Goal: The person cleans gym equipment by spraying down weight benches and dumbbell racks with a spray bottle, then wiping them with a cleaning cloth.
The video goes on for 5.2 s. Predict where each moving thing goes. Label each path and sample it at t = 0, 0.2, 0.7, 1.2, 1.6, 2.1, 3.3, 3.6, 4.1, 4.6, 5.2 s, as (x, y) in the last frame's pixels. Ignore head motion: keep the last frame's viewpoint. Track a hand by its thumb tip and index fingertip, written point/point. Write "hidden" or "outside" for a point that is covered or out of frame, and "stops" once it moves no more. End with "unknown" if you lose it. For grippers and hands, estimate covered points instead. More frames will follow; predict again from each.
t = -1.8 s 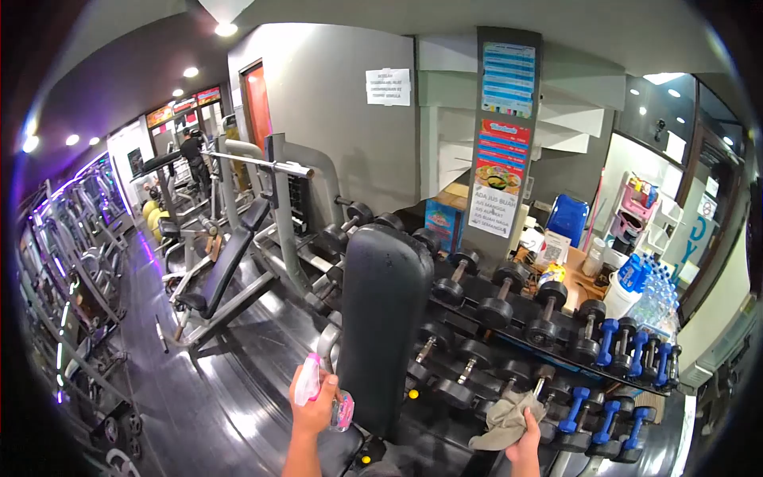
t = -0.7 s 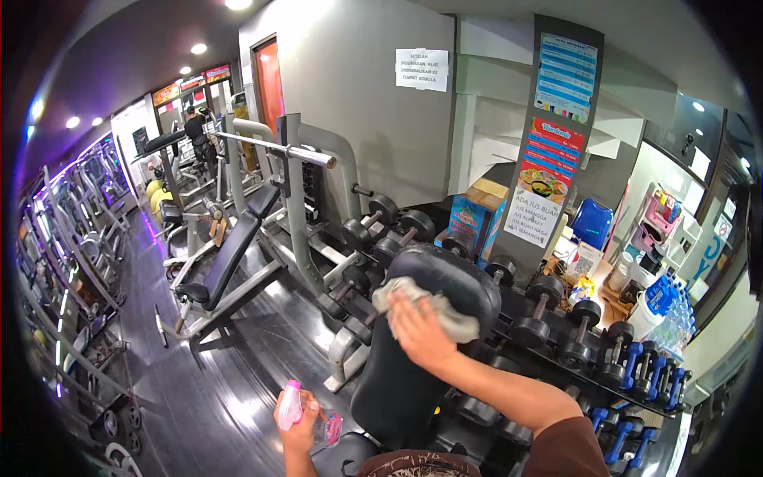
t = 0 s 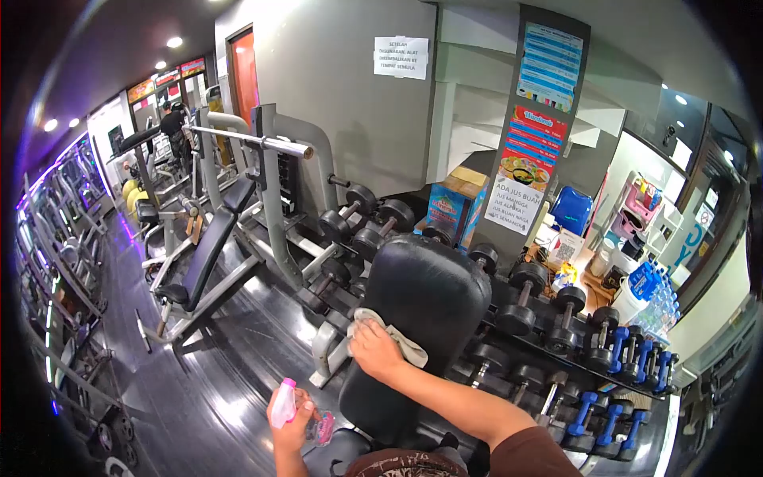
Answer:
clear spray bottle with pink trigger head: (303, 416) (284, 421) (298, 399) (289, 412) (300, 418) (292, 421) (281, 410) (283, 412) (296, 404) (292, 408) (292, 418)
beige cleaning cloth: (389, 337) (367, 292) (417, 254) (367, 292) (407, 239) (374, 302) (448, 260) (440, 348) (469, 273) (474, 323) (432, 384)
left hand: (309, 402)/(298, 394) (286, 406)/(276, 400) (304, 387)/(294, 378) (292, 397)/(283, 389) (304, 403)/(295, 394) (292, 405)/(283, 397) (280, 395)/(272, 388) (283, 395)/(277, 390) (297, 388)/(289, 379) (294, 393)/(286, 385) (293, 403)/(285, 395)
right hand: (359, 349)/(356, 336) (380, 294)/(371, 273) (401, 282)/(388, 263) (392, 289)/(377, 276) (386, 279)/(378, 259) (386, 308)/(383, 295) (443, 283)/(445, 257) (429, 362)/(429, 357) (457, 299)/(458, 276) (458, 341)/(469, 335) (422, 395)/(429, 391)

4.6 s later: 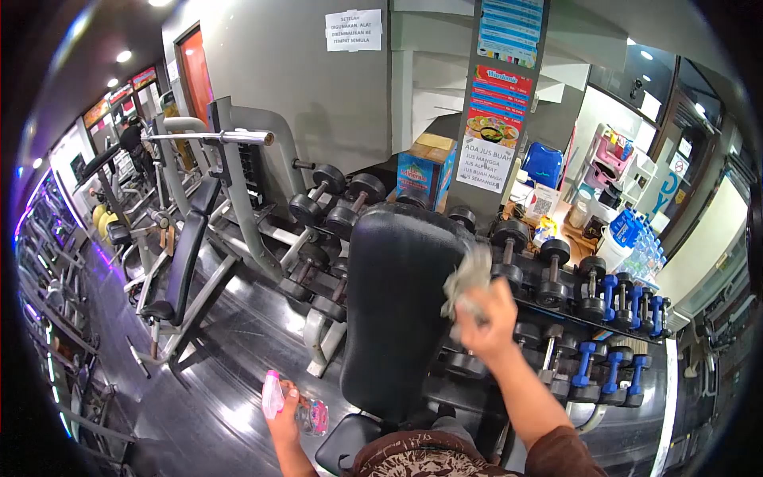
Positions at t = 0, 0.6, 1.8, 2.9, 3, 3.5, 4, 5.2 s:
clear spray bottle with pink trigger head: (296, 407) (298, 417) (312, 422) outside outside outside (285, 467) (232, 447)
beige cleaning cloth: (467, 286) (433, 356) (443, 333) (504, 247) (480, 271) (475, 329) (431, 387) (408, 203)
left hand: (294, 391)/(284, 383) (295, 401)/(286, 394) (314, 409)/(302, 400) outside outside (330, 476)/(317, 469) (282, 451)/(272, 443) (229, 434)/(224, 425)
right hand: (453, 307)/(464, 299) (424, 369)/(431, 363) (439, 357)/(433, 332) (511, 246)/(522, 221) (473, 280)/(483, 260) (488, 315)/(494, 300) (431, 382)/(438, 373) (414, 233)/(416, 200)

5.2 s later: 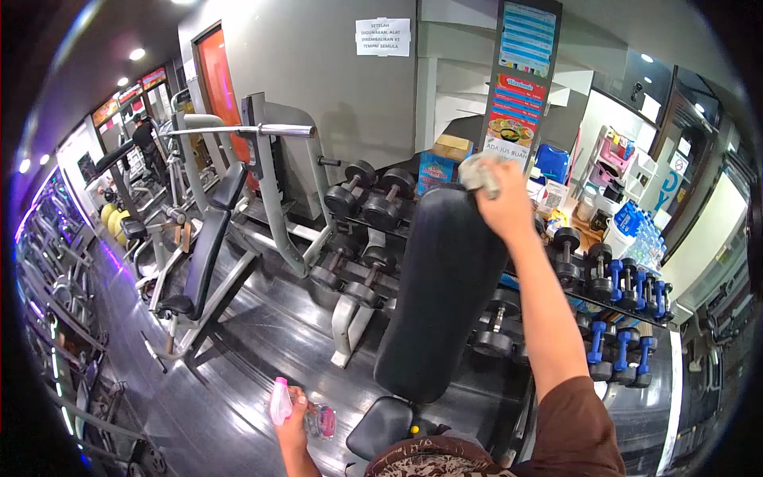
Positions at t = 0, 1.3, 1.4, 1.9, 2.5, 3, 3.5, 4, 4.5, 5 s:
clear spray bottle with pink trigger head: (303, 413) (316, 444) (309, 448) (314, 429) (384, 416) (358, 418) (322, 437) (324, 424) (308, 440) (339, 430)
beige cleaning cloth: (479, 175) (430, 277) (419, 326) (427, 247) (471, 422) (483, 268) (449, 345) (437, 340) (508, 262) (433, 402)
left hand: (302, 398)/(293, 391) (322, 427)/(315, 427) (314, 432)/(307, 432) (321, 415)/(312, 413) (406, 415)/(396, 412) (377, 410)/(369, 407) (331, 422)/(324, 419) (333, 410)/(323, 405) (310, 425)/(303, 422) (344, 417)/(333, 412)
right hand: (483, 197)/(486, 173) (405, 286)/(402, 274) (405, 339)/(402, 329) (435, 259)/(429, 236) (467, 415)/(467, 410) (463, 278)/(462, 264) (457, 353)/(455, 338) (420, 346)/(416, 336) (510, 268)/(516, 247) (436, 392)/(431, 382)

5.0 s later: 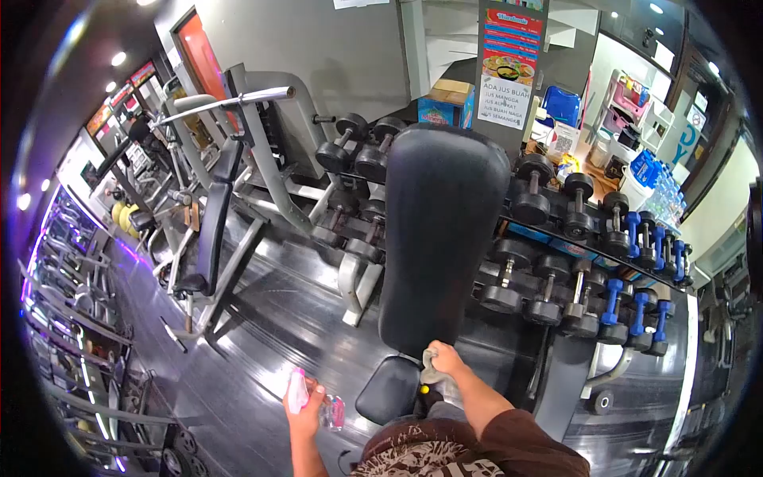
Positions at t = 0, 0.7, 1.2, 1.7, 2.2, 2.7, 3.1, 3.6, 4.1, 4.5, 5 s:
clear spray bottle with pink trigger head: (316, 402) (332, 403) (308, 404) (281, 418) (301, 411) (322, 427) (356, 397) (355, 413) (323, 427) (320, 422) (326, 415)
beige cleaning cloth: (432, 366) (459, 321) (484, 198) (431, 406) (460, 413) (419, 286) (437, 401) (406, 281) (397, 346) (389, 301) (396, 355)
left hand: (321, 389)/(310, 383) (339, 391)/(325, 387) (317, 393)/(306, 387) (297, 413)/(289, 410) (316, 413)/(310, 412) (334, 420)/(329, 421) (370, 390)/(363, 389) (366, 408)/(361, 406) (334, 421)/(331, 421) (327, 417)/(324, 416) (334, 412)/(329, 412)
right hand: (435, 355)/(430, 344) (458, 329)/(463, 317) (488, 222)/(491, 187) (434, 391)/(434, 375) (472, 399)/(472, 392) (411, 301)/(399, 284) (434, 404)/(435, 396) (402, 287)/(389, 273) (387, 358)/(386, 353) (386, 314)/(377, 301) (396, 363)/(384, 354)

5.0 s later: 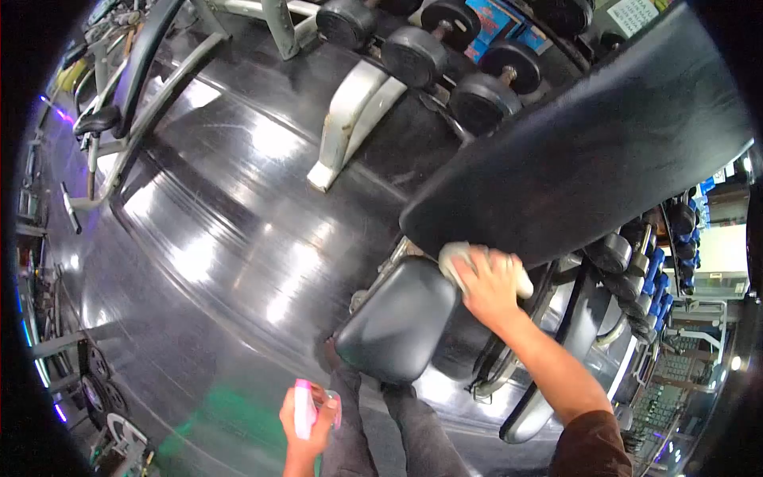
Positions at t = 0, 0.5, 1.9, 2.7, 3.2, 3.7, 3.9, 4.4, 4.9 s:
clear spray bottle with pink trigger head: (314, 409) (392, 395) (422, 324) (409, 320) (405, 323) (412, 326) (414, 332) (429, 334) (419, 323)
beige cleaning cloth: (479, 267) (483, 274) (585, 245) (502, 295) (474, 241) (674, 228) (655, 182) (507, 324) (577, 248)
left hand: (334, 402)/(319, 398) (417, 385)/(406, 382) (427, 322)/(424, 313) (417, 315)/(412, 308) (414, 321)/(412, 315) (421, 321)/(417, 316) (422, 322)/(420, 322) (435, 324)/(433, 323) (429, 315)/(424, 315)
right hand: (467, 282)/(454, 260) (473, 292)/(468, 282) (593, 275)/(585, 245) (513, 316)/(504, 289) (459, 264)/(454, 248) (668, 256)/(681, 227) (630, 208)/(638, 183) (512, 317)/(513, 308) (558, 251)/(569, 248)

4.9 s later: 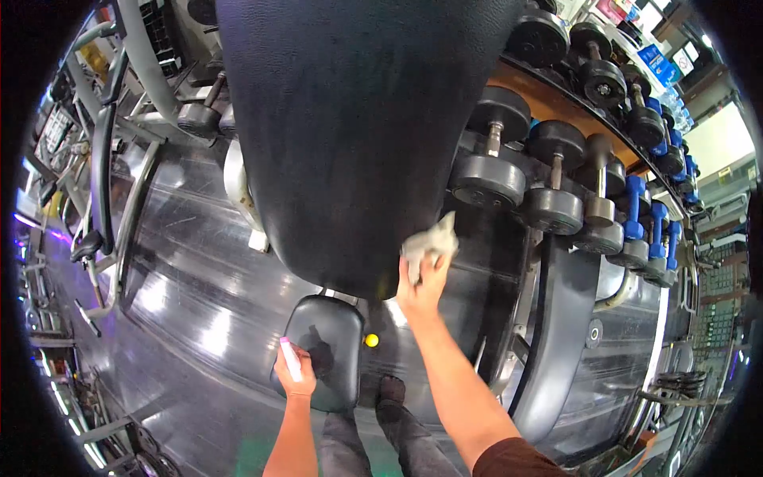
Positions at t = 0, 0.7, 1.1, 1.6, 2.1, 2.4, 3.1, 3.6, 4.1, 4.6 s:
clear spray bottle with pink trigger head: (292, 360) (306, 358) (305, 355) (305, 358) (299, 363) (291, 358) (296, 366) (306, 383) (499, 457) (556, 401)
beige cleaning cloth: (429, 246) outside (367, 343) outside (405, 315) outside (420, 400) (444, 475) (572, 424) (564, 384)
left hand: (301, 352)/(298, 352) (315, 354)/(307, 352) (313, 350)/(307, 349) (314, 357)/(304, 351) (306, 361)/(297, 353) (301, 356)/(292, 349) (302, 362)/(298, 361) (304, 372)/(297, 361) (506, 443)/(502, 438) (563, 390)/(558, 389)
right hand: (398, 260)/(412, 251) outside (378, 345)/(381, 341) (335, 77)/(300, 33) (390, 342)/(377, 324) (218, 69)/(186, 19) (412, 394)/(417, 381) (450, 470)/(442, 467) (576, 423)/(580, 413) (547, 398)/(568, 378)

